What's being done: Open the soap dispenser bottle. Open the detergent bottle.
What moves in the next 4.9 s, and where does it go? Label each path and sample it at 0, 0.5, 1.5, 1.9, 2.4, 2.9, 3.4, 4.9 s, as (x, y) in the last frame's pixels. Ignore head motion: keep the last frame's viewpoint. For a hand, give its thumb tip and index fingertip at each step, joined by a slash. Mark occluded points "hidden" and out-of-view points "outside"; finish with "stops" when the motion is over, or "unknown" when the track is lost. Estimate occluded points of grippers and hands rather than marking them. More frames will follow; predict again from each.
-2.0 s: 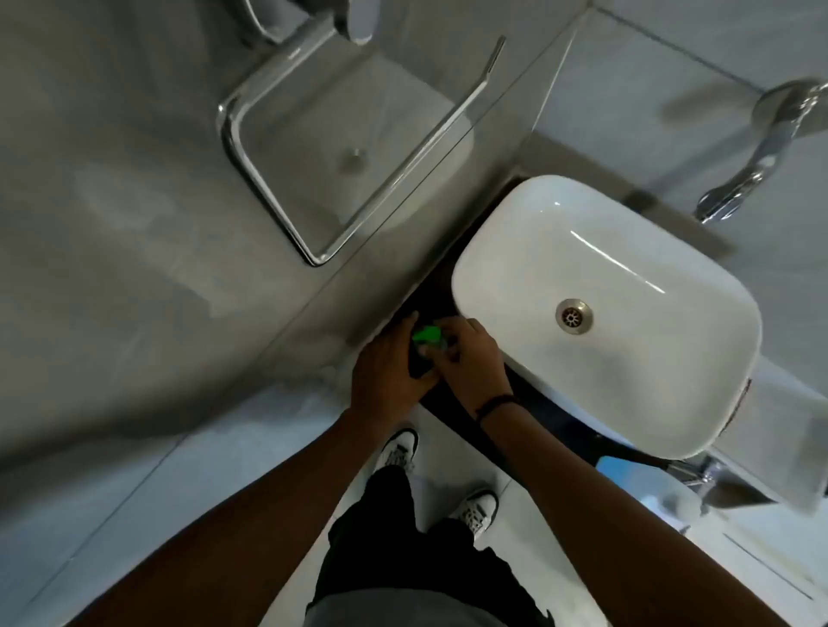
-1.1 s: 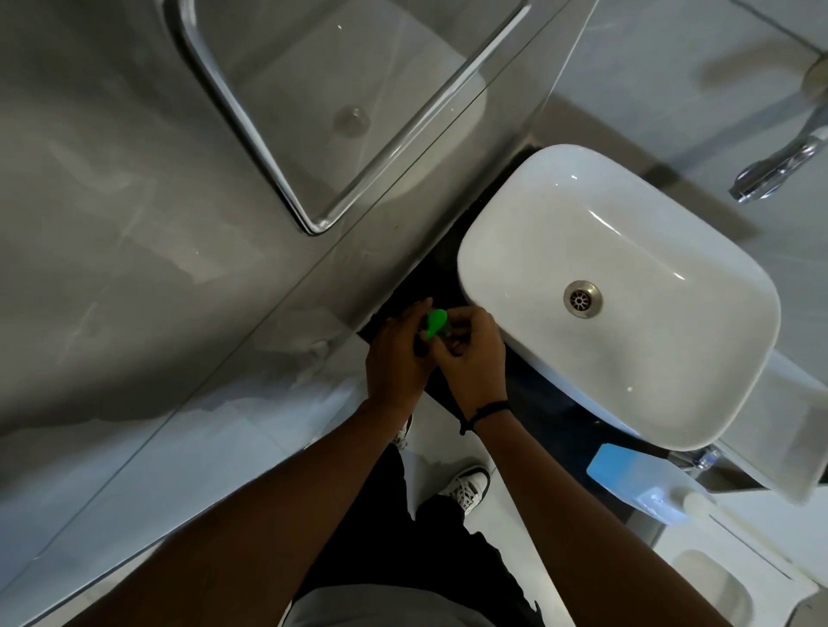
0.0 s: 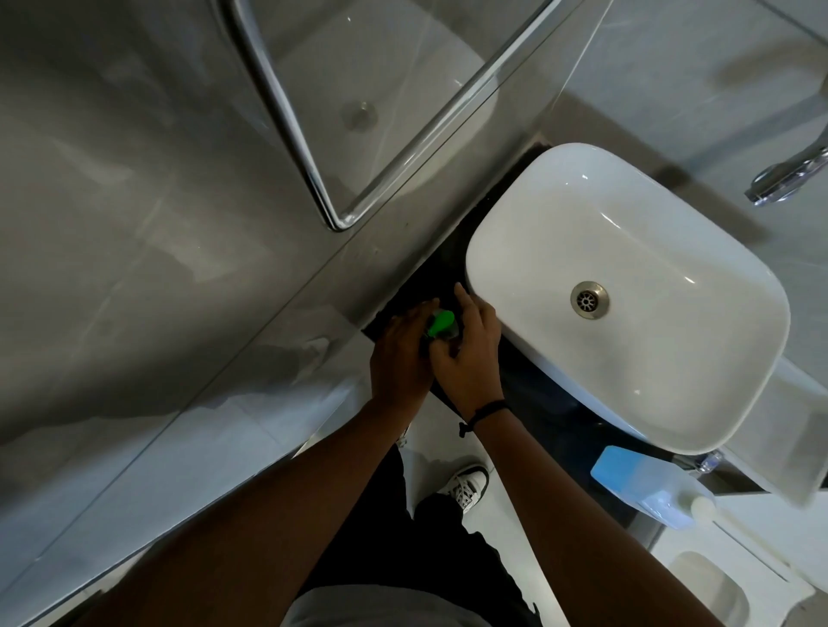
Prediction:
green pump head with tube: (442, 324) (495, 306) (490, 382) stops
blue detergent bottle: (649, 485) (649, 485) (649, 485) (625, 471) (592, 463) (574, 450) (564, 439) (562, 441)
white bottle cap: (702, 509) (702, 509) (702, 509) (701, 510) (662, 500) (644, 487) (632, 475) (665, 496)
left hand: (448, 331)/(431, 305) (460, 338)/(432, 300) (557, 476)/(542, 400) (689, 550)/(685, 469) (663, 533)/(651, 461) (668, 520)/(594, 445) (642, 503)/(600, 432) (620, 507)/(611, 432)
right hand: (437, 343)/(445, 301) (480, 318)/(499, 303) (594, 457)/(613, 438) (692, 516)/(711, 507) (662, 521)/(664, 490) (639, 501)/(656, 478) (621, 483)/(646, 459) (656, 495)/(669, 501)

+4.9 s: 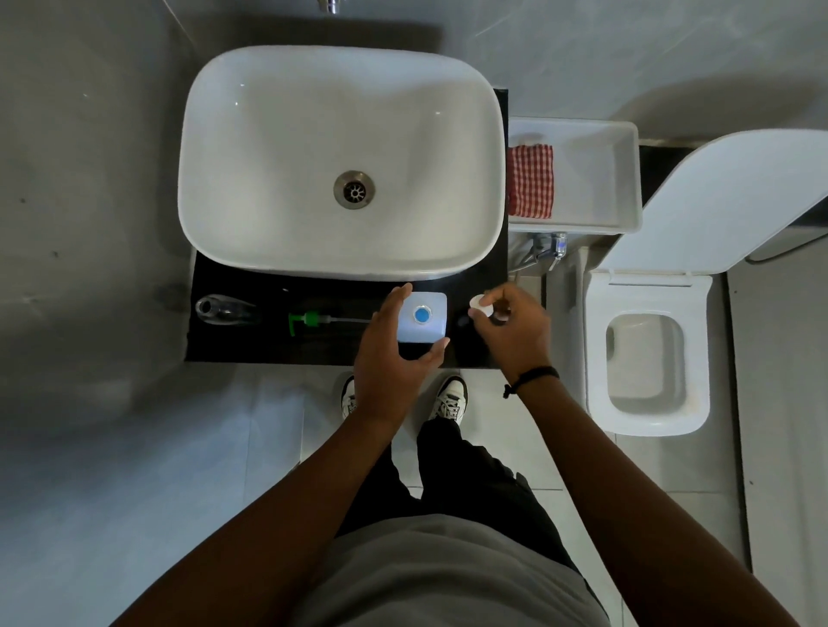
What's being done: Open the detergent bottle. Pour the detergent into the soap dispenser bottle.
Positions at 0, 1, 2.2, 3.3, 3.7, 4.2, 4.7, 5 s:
clear soap dispenser bottle: (228, 310) (228, 310) (265, 318) (271, 320) (274, 320) stops
blue detergent bottle: (422, 318) (410, 317) (337, 260) (330, 246) stops
white bottle cap: (481, 306) (464, 301) stops
left hand: (446, 342)/(402, 289) (267, 330)/(189, 327) (296, 340)/(258, 280) (297, 344)/(260, 281) (299, 346)/(258, 283) (299, 345)/(259, 285) stops
right hand: (476, 310)/(486, 307) (372, 344)/(435, 300) (364, 309)/(346, 214) (378, 290)/(327, 195) (380, 287)/(326, 196) (385, 287)/(328, 191) stops

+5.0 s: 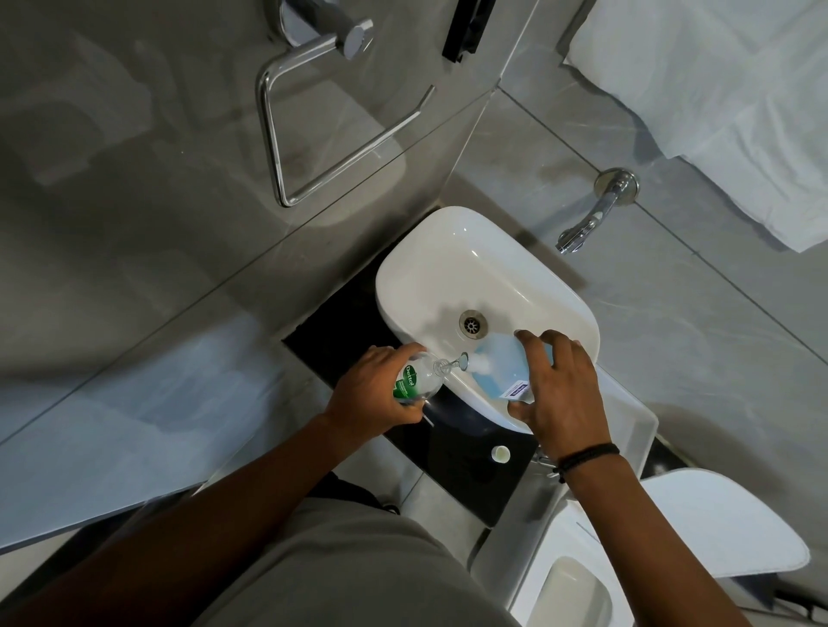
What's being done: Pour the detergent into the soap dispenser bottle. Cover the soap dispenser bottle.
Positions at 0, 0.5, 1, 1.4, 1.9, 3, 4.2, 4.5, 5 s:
green pump head with tube: (389, 383) (389, 383) (389, 383) (389, 383) (389, 383) (389, 383) (389, 383) (387, 381) (404, 313)
clear soap dispenser bottle: (415, 379) (416, 381) (414, 382) (415, 383) (418, 384) (428, 381) (348, 353) stops
blue detergent bottle: (503, 367) (505, 368) (507, 367) (512, 366) (514, 368) (504, 382) (478, 415) stops
left hand: (413, 405)/(420, 352) (415, 406)/(421, 356) (413, 409)/(417, 356) (415, 412)/(419, 360) (417, 412)/(421, 361) (431, 408)/(431, 353) (366, 373)/(338, 325) (370, 365)/(344, 327) (370, 365)/(345, 328)
right hand: (503, 411)/(523, 339) (504, 412)/(524, 339) (506, 410)/(527, 339) (512, 411)/(531, 339) (512, 410)/(532, 340) (491, 419)/(525, 355) (420, 450)/(446, 465) (382, 385)/(394, 364) (395, 321)/(404, 308)

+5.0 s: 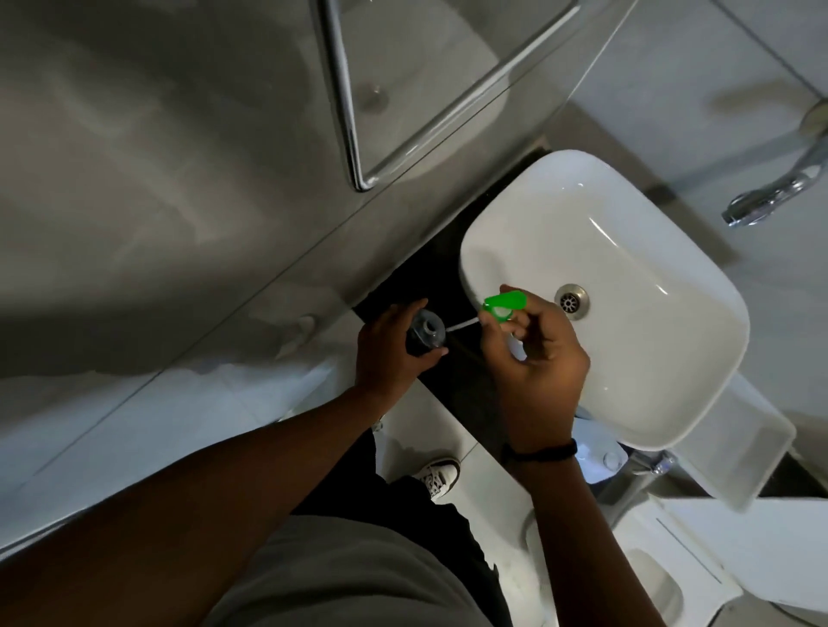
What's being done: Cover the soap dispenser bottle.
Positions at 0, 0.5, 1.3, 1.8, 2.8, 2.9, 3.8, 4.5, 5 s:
green pump head with tube: (502, 306) (434, 324) (442, 324) (440, 318) (438, 318) (437, 319) (452, 309) (443, 321) (448, 313)
clear soap dispenser bottle: (426, 331) (423, 337) (423, 332) (424, 334) (424, 334) (423, 333) (434, 323) (434, 321) (441, 322)
left hand: (449, 348)/(422, 301) (444, 344)/(423, 301) (444, 338)/(424, 304) (445, 349)/(425, 304) (447, 349)/(426, 304) (445, 348)/(424, 307) (453, 338)/(431, 296) (459, 333)/(431, 291) (513, 479)/(495, 403)
right hand: (492, 319)/(504, 303) (431, 332)/(438, 318) (415, 340)/(439, 314) (431, 334)/(448, 322) (427, 333)/(444, 319) (417, 339)/(439, 315) (431, 315)/(464, 280) (450, 328)/(439, 308) (663, 458)/(674, 436)

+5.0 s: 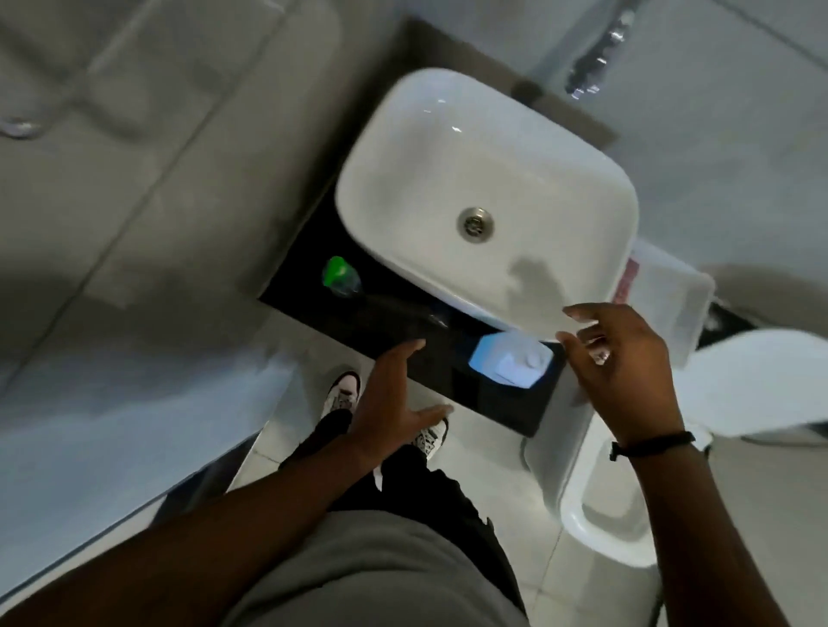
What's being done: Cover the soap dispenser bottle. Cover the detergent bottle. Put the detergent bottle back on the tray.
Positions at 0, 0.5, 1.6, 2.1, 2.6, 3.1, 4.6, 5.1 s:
blue detergent bottle: (511, 359) (487, 351) (502, 349) (512, 349) (510, 349) (510, 347) (678, 357) (691, 302)
white bottle cap: hidden (542, 367) (542, 366) (534, 365) (537, 371) (535, 367) (741, 359) (743, 293)
left hand: (452, 408)/(417, 343) (532, 392)/(509, 323) (532, 390)/(515, 329) (533, 393)/(513, 329) (536, 392)/(508, 332) (536, 387)/(510, 330) (600, 365)/(590, 300) (596, 353)/(592, 292)
right hand: (564, 337)/(568, 314) (524, 380)/(529, 353) (521, 363)/(540, 352) (523, 352)/(539, 344) (524, 375)/(528, 345) (517, 364)/(535, 342) (673, 350)/(702, 369) (684, 293)/(708, 313)

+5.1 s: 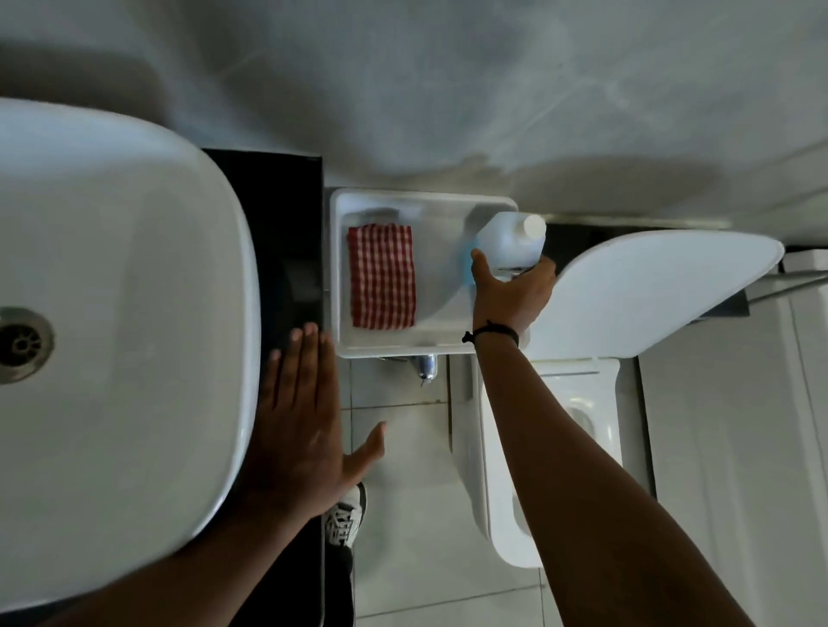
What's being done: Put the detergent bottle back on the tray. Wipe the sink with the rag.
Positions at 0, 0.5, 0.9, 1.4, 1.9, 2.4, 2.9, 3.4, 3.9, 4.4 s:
blue detergent bottle: (505, 246) (503, 225) stops
white bottle cap: (533, 226) (530, 196) (527, 199) (527, 199) (527, 199) (527, 199) (527, 199) hidden hidden hidden
red checkered rag: (382, 275) (382, 275) (377, 273) (377, 319) (163, 577) (182, 554) (194, 550) (16, 611) outside outside
left hand: (376, 418)/(316, 336) (376, 418)/(315, 337) (378, 419)/(317, 338) (366, 436)/(316, 357) outside/(116, 538) outside outside outside outside outside
right hand: (471, 252)/(519, 262) (464, 232)/(530, 238) (371, 276)/(411, 269) (373, 317)/(402, 301) (167, 617)/(203, 537) (201, 566)/(216, 498) (193, 540)/(251, 490) (57, 617)/(73, 548) outside/(13, 562) outside

